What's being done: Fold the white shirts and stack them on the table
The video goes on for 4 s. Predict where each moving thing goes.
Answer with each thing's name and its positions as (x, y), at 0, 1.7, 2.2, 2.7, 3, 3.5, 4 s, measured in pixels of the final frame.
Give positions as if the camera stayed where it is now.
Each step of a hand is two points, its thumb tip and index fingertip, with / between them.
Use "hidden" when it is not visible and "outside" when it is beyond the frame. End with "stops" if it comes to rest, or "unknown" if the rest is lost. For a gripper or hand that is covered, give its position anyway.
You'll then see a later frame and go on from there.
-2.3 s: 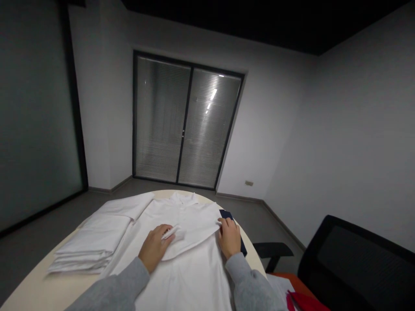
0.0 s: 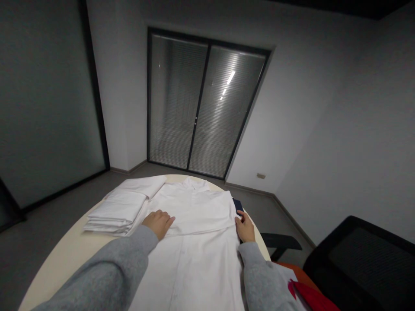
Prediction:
white long-sleeved shirt: (195, 242) (189, 241) (188, 241) (186, 238) (186, 239) (191, 242) (194, 251)
left hand: (173, 218)/(169, 224) (154, 183)/(154, 183) (142, 180)/(133, 176) (136, 180)/(118, 173) (132, 180)/(113, 170) (192, 211)/(199, 204) (194, 240)/(206, 214)

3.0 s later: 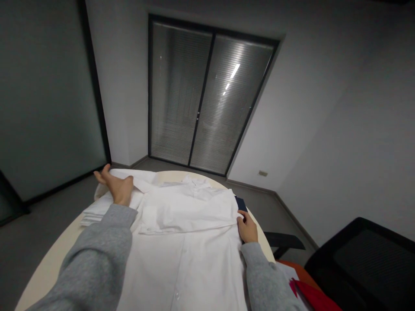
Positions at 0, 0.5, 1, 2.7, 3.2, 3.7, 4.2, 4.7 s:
white long-sleeved shirt: (188, 238) (193, 241) (196, 250) (189, 269) (196, 256) (192, 250) (184, 258) (187, 257)
left hand: (133, 177)/(112, 165) (194, 210)/(202, 203) (196, 241)/(209, 213) (215, 234)/(218, 220) unknown
right hand: (240, 217)/(238, 212) (239, 217)/(238, 213) (239, 217)/(238, 213) (226, 165)/(233, 152) (237, 200)/(243, 178) (232, 245)/(237, 227) (248, 228)/(250, 211) (247, 247)/(248, 228)

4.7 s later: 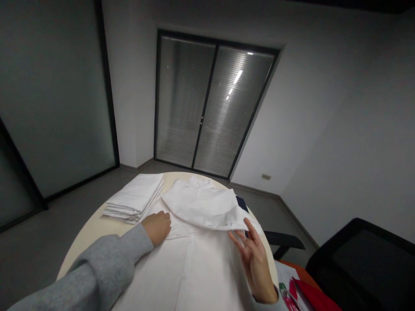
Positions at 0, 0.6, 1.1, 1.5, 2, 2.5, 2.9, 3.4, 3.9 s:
left hand: (167, 225)/(166, 230) (174, 190)/(174, 175) (187, 193)/(188, 183) (188, 202)/(186, 193) (175, 214)/(178, 210) (177, 206)/(174, 200) (171, 190)/(171, 187) (168, 202)/(174, 197) (182, 202)/(182, 197)
right hand: (244, 232)/(246, 219) (231, 268)/(230, 263) (233, 269)/(228, 261) (242, 249)/(241, 234) (246, 250)/(247, 244) (248, 247)/(245, 244) (247, 247)/(245, 244) (244, 250)/(241, 245) (244, 251)/(243, 247)

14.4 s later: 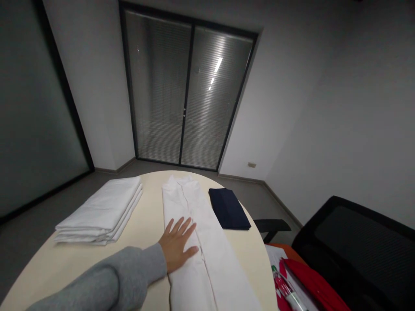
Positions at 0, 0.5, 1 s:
white long-sleeved shirt: (201, 246) (197, 249) (178, 259)
left hand: (196, 242)/(196, 221) (194, 303)/(200, 261) (176, 238)/(177, 232)

